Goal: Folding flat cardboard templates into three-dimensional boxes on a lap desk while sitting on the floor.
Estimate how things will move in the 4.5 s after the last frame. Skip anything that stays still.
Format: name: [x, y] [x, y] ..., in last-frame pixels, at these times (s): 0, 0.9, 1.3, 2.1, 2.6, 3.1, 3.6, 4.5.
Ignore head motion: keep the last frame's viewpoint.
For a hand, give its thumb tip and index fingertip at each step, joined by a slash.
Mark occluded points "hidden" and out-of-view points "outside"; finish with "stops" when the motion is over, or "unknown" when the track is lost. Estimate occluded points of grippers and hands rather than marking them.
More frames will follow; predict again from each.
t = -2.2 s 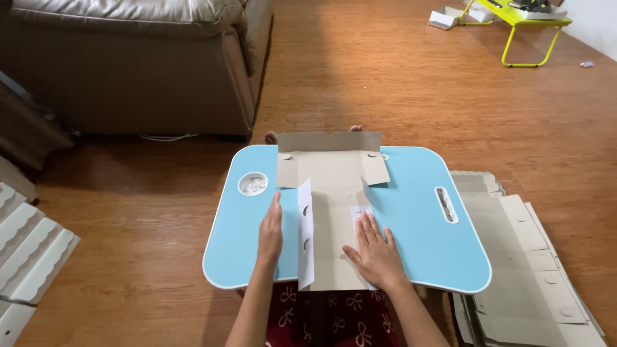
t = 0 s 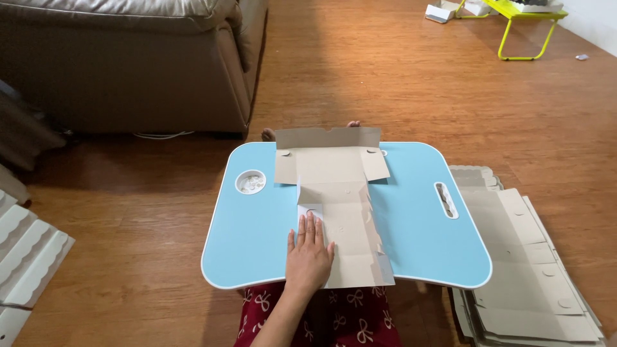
left hand: [332, 243]/[317, 219] [332, 244]/[316, 220] [332, 244]/[317, 219] [334, 240]/[321, 217] [274, 175]/[265, 166] [311, 165]/[313, 166] [300, 164]/[302, 154] [318, 166]/[310, 152]

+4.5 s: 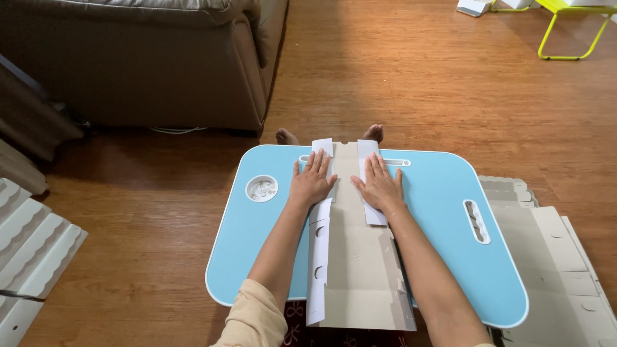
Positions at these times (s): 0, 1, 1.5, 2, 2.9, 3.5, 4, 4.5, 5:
left hand: [336, 173]/[328, 157] [333, 172]/[326, 157] [294, 169]/[291, 153] [312, 271]/[308, 240] [344, 284]/[331, 251] [354, 285]/[336, 249] [356, 288]/[336, 252] [357, 286]/[337, 249] [337, 285]/[320, 242]
right hand: [352, 175]/[366, 160] [354, 174]/[365, 164] [352, 174]/[363, 161] [421, 205]/[422, 187] [359, 304]/[376, 262] [349, 302]/[371, 260] [350, 292]/[369, 254] [364, 302]/[380, 266] [406, 312]/[415, 258]

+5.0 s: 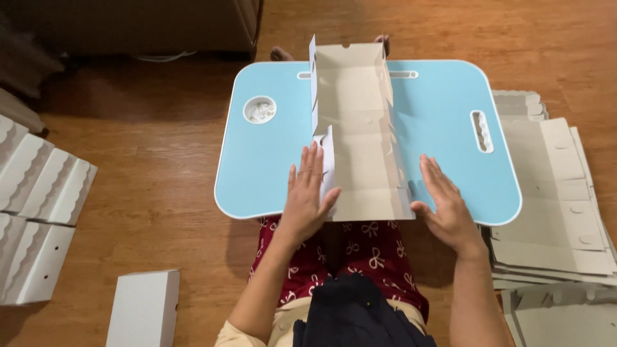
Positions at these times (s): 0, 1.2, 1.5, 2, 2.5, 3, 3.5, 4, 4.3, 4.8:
cardboard box template: [355, 133] [355, 135] [354, 137] [353, 136] [348, 141] [350, 139] [348, 134] [349, 128] [350, 124] [352, 119]
left hand: [340, 188]/[323, 151] [326, 219]/[330, 194] [328, 215]/[337, 210] [328, 205]/[329, 197] [339, 185]/[344, 181] [326, 175]/[317, 186] [307, 168]/[303, 178] [309, 184]/[311, 160] [322, 191]/[316, 156] [323, 187]/[316, 168]
right hand: [405, 209]/[417, 162] [398, 222]/[402, 197] [401, 208]/[398, 202] [408, 180]/[422, 202] [404, 175]/[423, 155] [323, 229]/[316, 216] [324, 228]/[319, 215] [317, 173]/[313, 168] [320, 163]/[318, 162] [438, 155]/[439, 149]

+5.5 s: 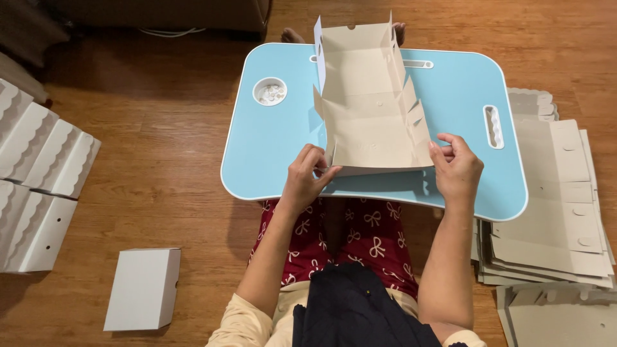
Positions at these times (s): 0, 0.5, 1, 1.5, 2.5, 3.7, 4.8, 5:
cardboard box template: [368, 106] [369, 108] [370, 108] [373, 107] [373, 106] [372, 102] [379, 103] [387, 102]
left hand: [342, 167]/[323, 169] [412, 184]/[412, 171] [418, 169]/[422, 156] [415, 166]/[418, 158] [413, 167]/[424, 152] [413, 163]/[423, 153] [338, 152]/[332, 141] [357, 153]/[349, 141]
right hand: [435, 144]/[441, 138] [442, 144]/[440, 137] [437, 151]/[435, 140] [444, 151]/[442, 138] [434, 155]/[437, 146] [437, 144]/[436, 143] [357, 169]/[364, 144] [376, 170]/[386, 147]

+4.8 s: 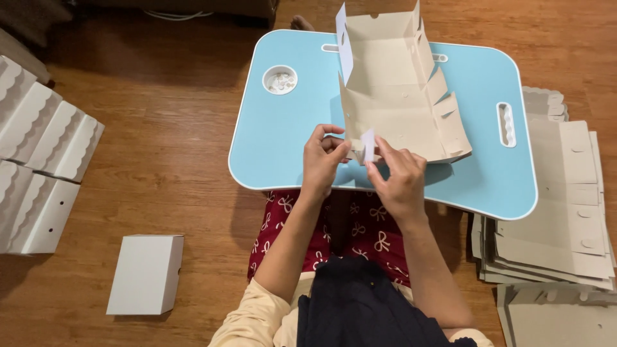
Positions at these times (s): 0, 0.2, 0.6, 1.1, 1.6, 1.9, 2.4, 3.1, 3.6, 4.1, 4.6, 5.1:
cardboard box template: [393, 96] [402, 95] [406, 96] [399, 97] [382, 104] [382, 104] [378, 99] [378, 101] [375, 102] stops
left hand: [348, 145]/[342, 134] [368, 147]/[361, 134] [376, 149]/[368, 135] [372, 148]/[364, 136] [325, 138]/[320, 133] [376, 113]/[379, 102] [424, 92]/[424, 88] [407, 111]/[413, 105] [404, 120]/[416, 108] [418, 123]/[417, 113] [310, 87]/[315, 71] [319, 120]/[320, 112]
right hand: [368, 162]/[377, 138] [388, 164]/[399, 142] [390, 159]/[399, 139] [377, 162]/[381, 141] [376, 161]/[371, 148] [459, 99]/[458, 97] [425, 110]/[430, 115] [427, 108]/[429, 113] [423, 109]/[424, 117] [422, 107]/[421, 111] [428, 98]/[427, 93] [324, 130]/[330, 115]

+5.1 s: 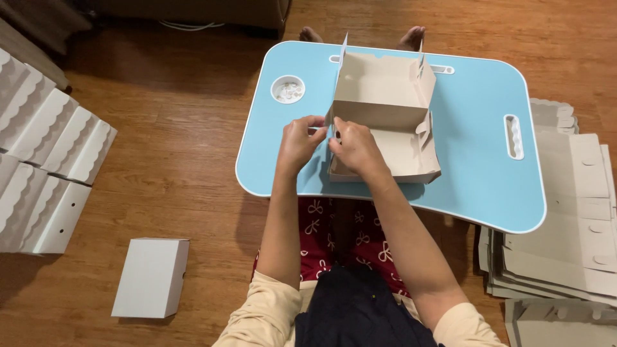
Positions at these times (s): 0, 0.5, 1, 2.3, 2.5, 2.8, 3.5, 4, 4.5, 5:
cardboard box template: [382, 117] [388, 118] [386, 119] [394, 127] [394, 128] [393, 127] [391, 124] [385, 125] stops
left hand: [325, 129]/[326, 122] [326, 104]/[327, 109] [323, 120]/[327, 114] [335, 134]/[335, 126] [338, 135]/[335, 128] [340, 137]/[333, 130] [334, 131]/[321, 123] [331, 129]/[330, 128] [304, 104]/[304, 101] [351, 97]/[329, 68]
right hand: [329, 140]/[336, 124] [334, 155]/[334, 145] [339, 119]/[331, 109] [355, 140]/[355, 122] [355, 139]/[352, 129] [353, 140]/[350, 132] [347, 144]/[343, 136] [342, 146]/[338, 147] [442, 95]/[438, 81] [430, 94]/[452, 65]

